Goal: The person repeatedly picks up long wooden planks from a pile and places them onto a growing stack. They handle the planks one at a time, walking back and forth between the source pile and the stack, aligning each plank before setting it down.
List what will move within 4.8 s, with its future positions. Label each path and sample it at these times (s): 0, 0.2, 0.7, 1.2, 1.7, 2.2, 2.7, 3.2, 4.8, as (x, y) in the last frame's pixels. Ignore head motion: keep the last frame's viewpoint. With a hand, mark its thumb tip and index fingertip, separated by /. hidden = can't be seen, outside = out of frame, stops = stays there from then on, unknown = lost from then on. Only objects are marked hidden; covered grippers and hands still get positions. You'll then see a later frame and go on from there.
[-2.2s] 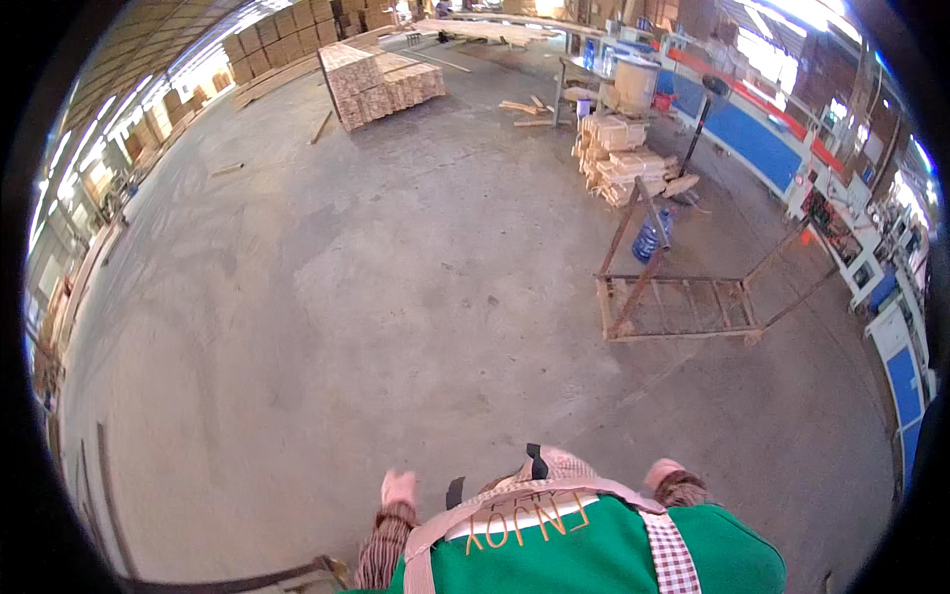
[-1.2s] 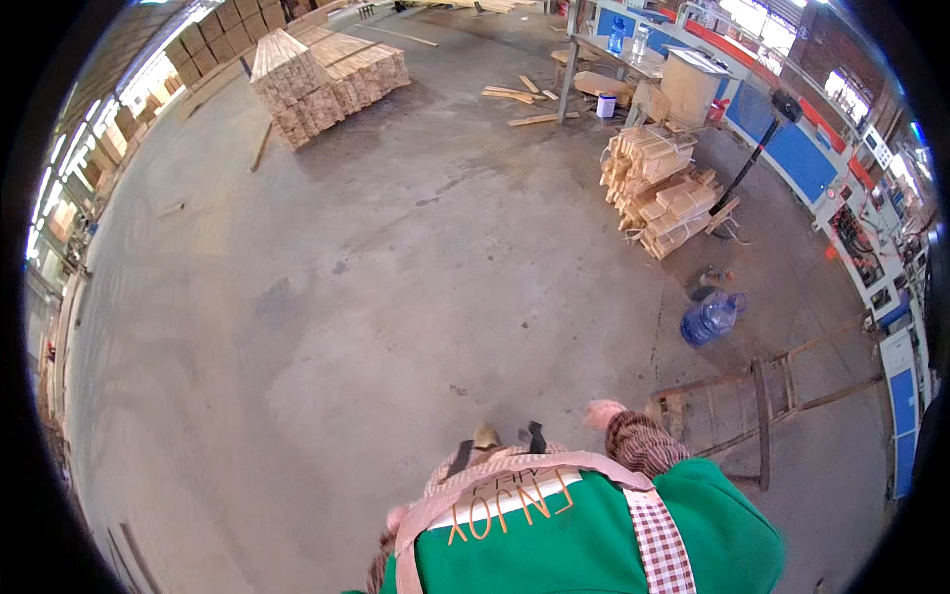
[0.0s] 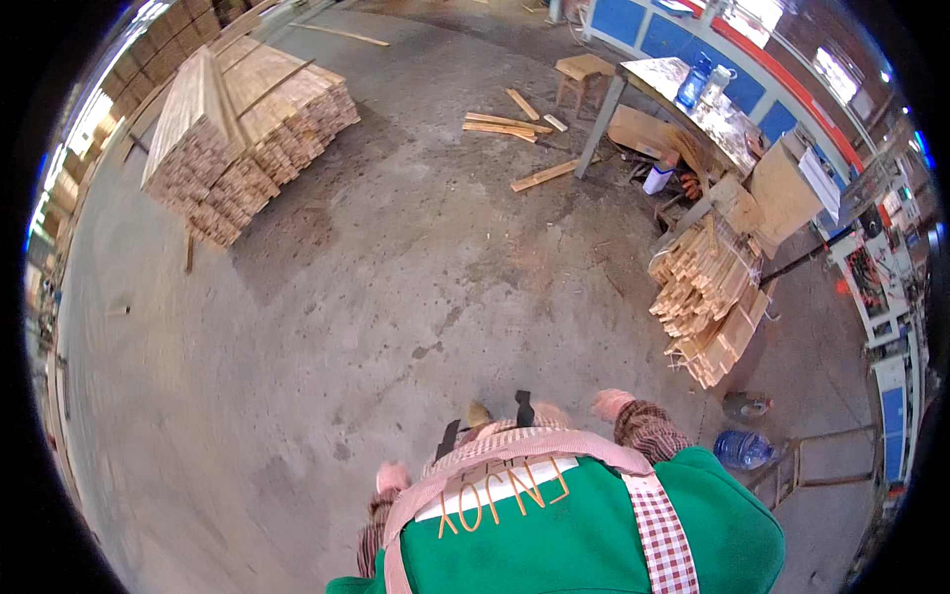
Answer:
left hand: (408, 477)/(403, 468) (361, 362)/(358, 358) (339, 297)/(336, 300) (324, 191)/(321, 196) (351, 111)/(348, 116) (366, 86)/(361, 92) (423, 13)/(419, 16) outside outside
right hand: (596, 409)/(599, 404) (598, 378)/(601, 376) (478, 207)/(485, 210) (458, 132)/(465, 138) (478, 113)/(483, 119) (467, 42)/(473, 47) (483, 39)/(488, 45) (515, 32)/(518, 37) outside

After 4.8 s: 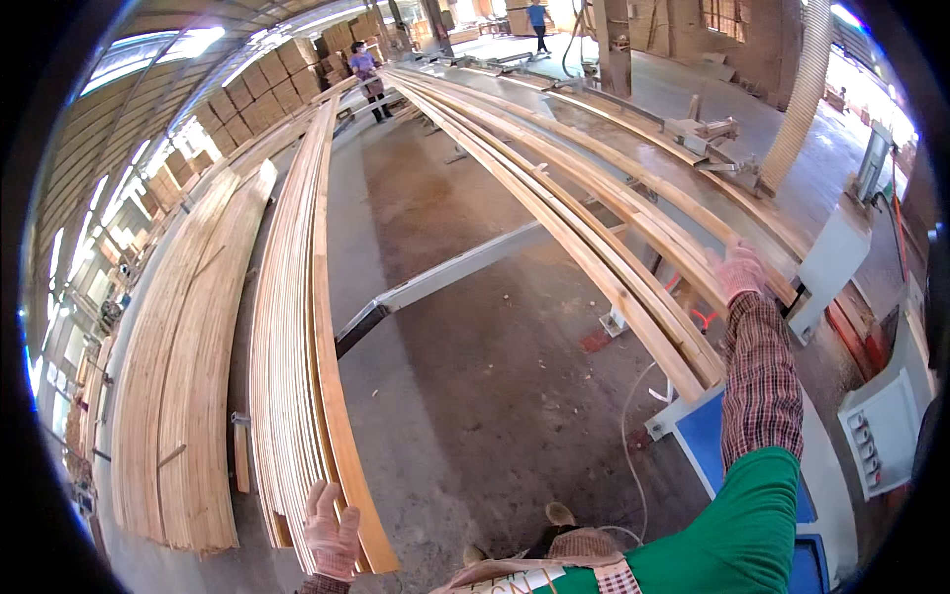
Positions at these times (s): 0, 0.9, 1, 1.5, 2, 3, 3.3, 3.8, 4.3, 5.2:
bundle of long pale wooden planks: (557, 215) (497, 248) (490, 249) (438, 297) (374, 301) (196, 394) (181, 406) (159, 425) (146, 439) (130, 466)
left hand: (348, 508)/(325, 491) (598, 433)/(573, 422) (591, 430)/(564, 423) (527, 464)/(486, 464) (454, 476)/(409, 463) (181, 504)/(192, 493) (170, 499)/(181, 491) (155, 504)/(165, 499) (145, 507)/(153, 503) (132, 525)/(139, 521)
right hand: (712, 255)/(732, 245) (607, 343)/(579, 360) (602, 349)/(559, 371) (530, 390)/(474, 423) (421, 397)/(416, 402) (168, 475)/(186, 467) (161, 475)/(178, 475) (149, 483)/(160, 484) (141, 487)/(147, 486) (130, 509)/(135, 509)

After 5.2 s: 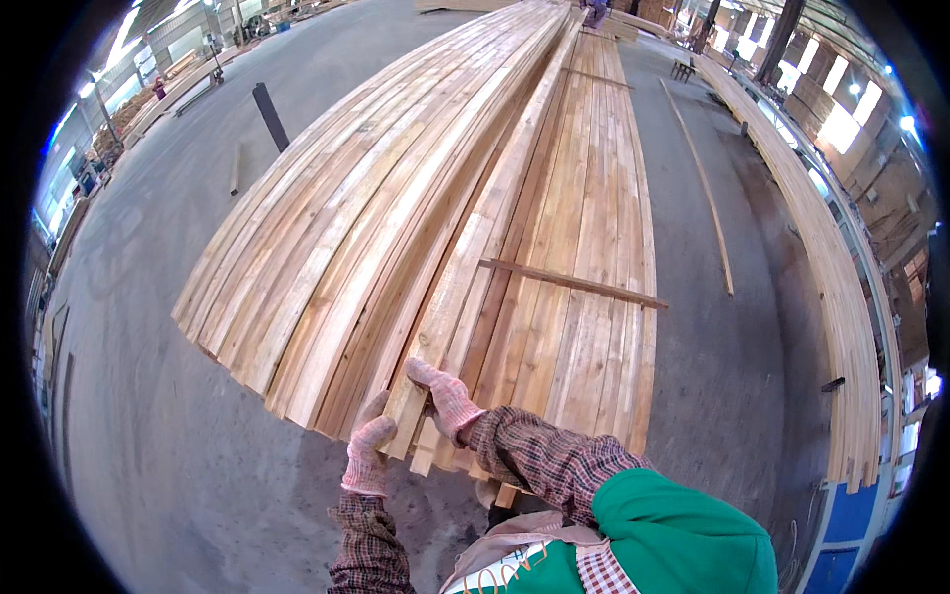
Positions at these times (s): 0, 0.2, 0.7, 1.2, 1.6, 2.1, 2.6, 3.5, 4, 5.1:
bundle of long pale wooden planks: (487, 226) (483, 229) (495, 230) (487, 256) (474, 269) (503, 243) (503, 243) (503, 243) (503, 243) hidden
left hand: (385, 423)/(391, 394) (387, 410)/(395, 388) (417, 422)/(423, 401) (411, 440)/(418, 434) (412, 484)/(414, 498) (429, 474)/(433, 477) (515, 497)/(514, 499) (617, 526)/(605, 519) (523, 544)/(506, 534) (659, 511)/(656, 494)
right hand: (414, 358)/(409, 357) (412, 352)/(416, 352) (435, 367)/(452, 357) (437, 394)/(448, 389) (423, 418)/(418, 416) (432, 454)/(438, 453) (631, 488)/(629, 489) (656, 568)/(652, 563) (661, 551)/(664, 541) outside

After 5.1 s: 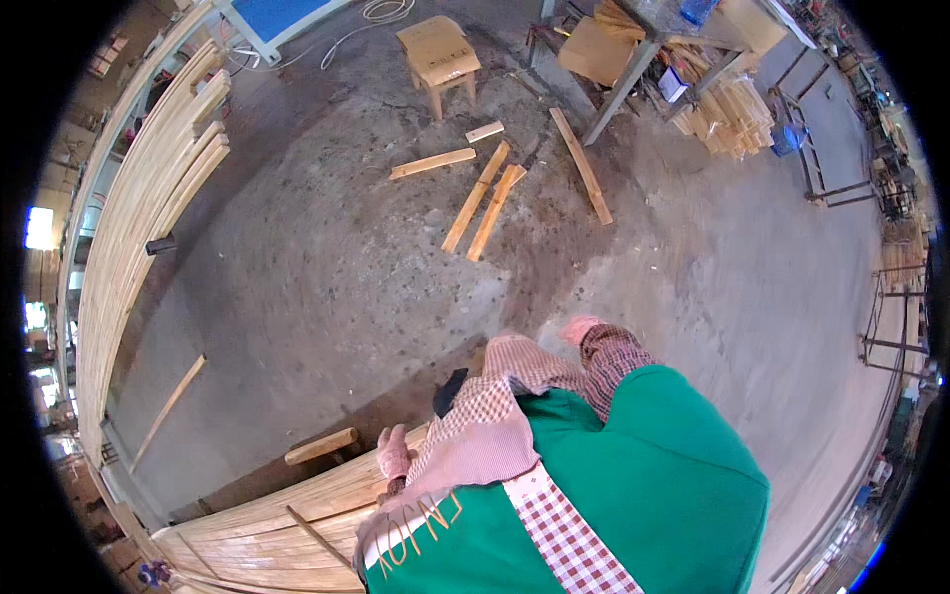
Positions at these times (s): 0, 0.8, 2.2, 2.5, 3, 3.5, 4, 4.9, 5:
left hand: (399, 431)/(388, 428) (358, 403)/(360, 410) (282, 272)/(278, 278) (234, 180)/(237, 185) (224, 74)/(226, 77) (214, 69)/(218, 71) (218, 54)/(221, 61) (212, 60)/(218, 58) (212, 60)/(217, 57)
right hand: (559, 342)/(566, 336) (460, 275)/(467, 273) (343, 152)/(358, 143) (352, 134)/(369, 131) (358, 100)/(374, 102) (317, 39)/(322, 40) (251, 31)/(254, 40) (202, 67)/(209, 78) (203, 66)/(209, 76)

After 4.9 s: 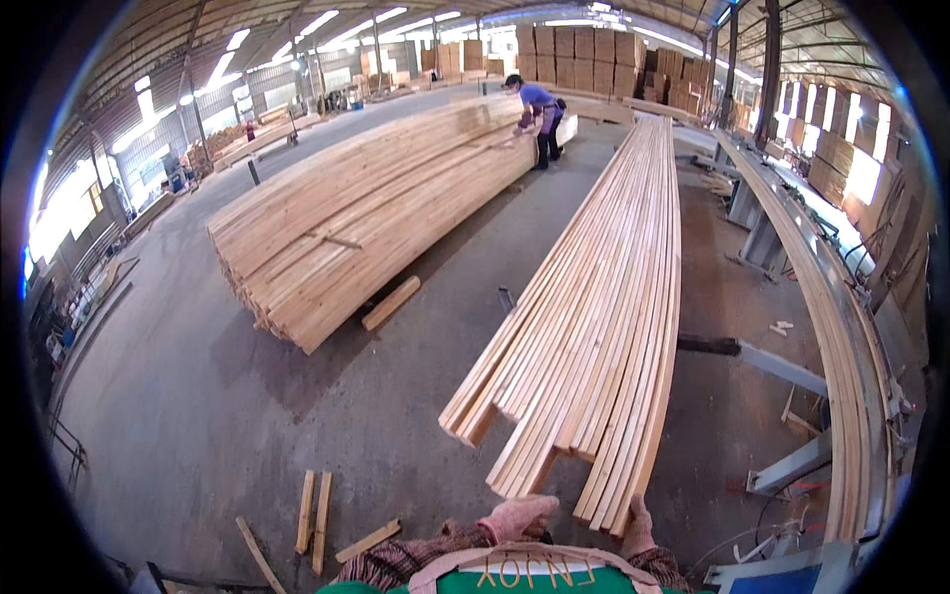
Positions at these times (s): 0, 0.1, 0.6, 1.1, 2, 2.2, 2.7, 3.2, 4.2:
small bunch of long tan wooden planks: (662, 319) (660, 323) (658, 348) (667, 323) (677, 327) stops
left hand: (553, 503)/(545, 512) (552, 502)/(541, 511) (550, 522)/(552, 527) (464, 479)/(466, 488) (337, 358)/(338, 365) (349, 347)/(349, 354) (355, 318)/(358, 328) (355, 333)/(357, 346) (344, 419)/(353, 427)
right hand: (637, 490)/(620, 489) (636, 493)/(618, 491) (633, 496)/(621, 496) (599, 447)/(636, 429) (514, 354)/(540, 346) (519, 302)/(538, 290) (525, 322)/(543, 319) (446, 368)/(471, 361) (533, 478)/(562, 463)

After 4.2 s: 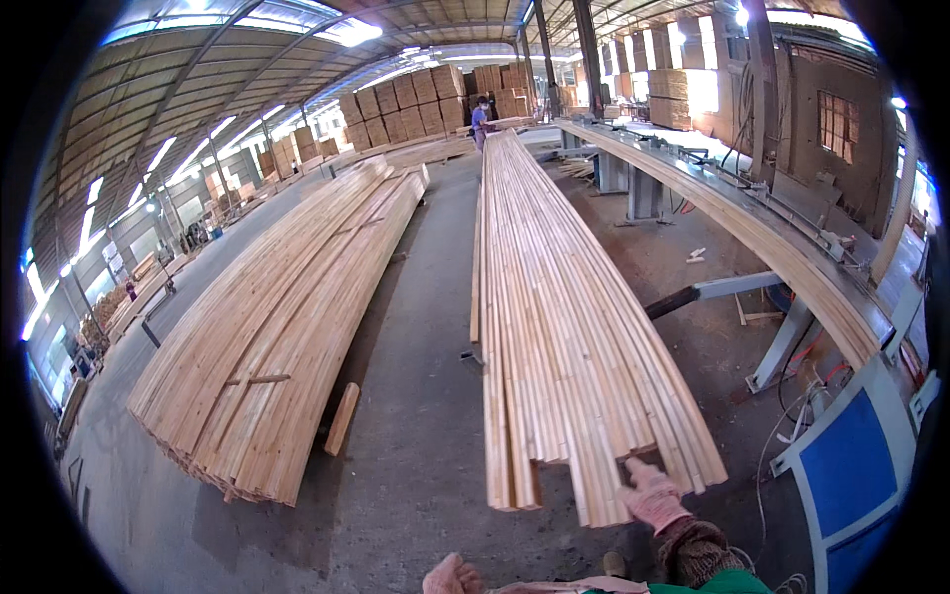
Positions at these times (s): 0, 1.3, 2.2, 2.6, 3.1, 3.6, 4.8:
small bunch of long tan wooden planks: (635, 312) (613, 336) (616, 301) (526, 279) (408, 313) (351, 325) (243, 364)
left hand: (425, 554)/(435, 556) (711, 469)/(657, 489) (704, 403)/(701, 418) (494, 387)/(513, 411) (320, 431)/(342, 440) (258, 431)/(275, 440) (169, 410)/(177, 415)
right hand: (623, 491)/(635, 465) (709, 429)/(666, 451) (707, 371)/(668, 390) (501, 363)/(493, 375) (334, 410)/(340, 419) (261, 412)/(271, 422) (174, 400)/(180, 406)

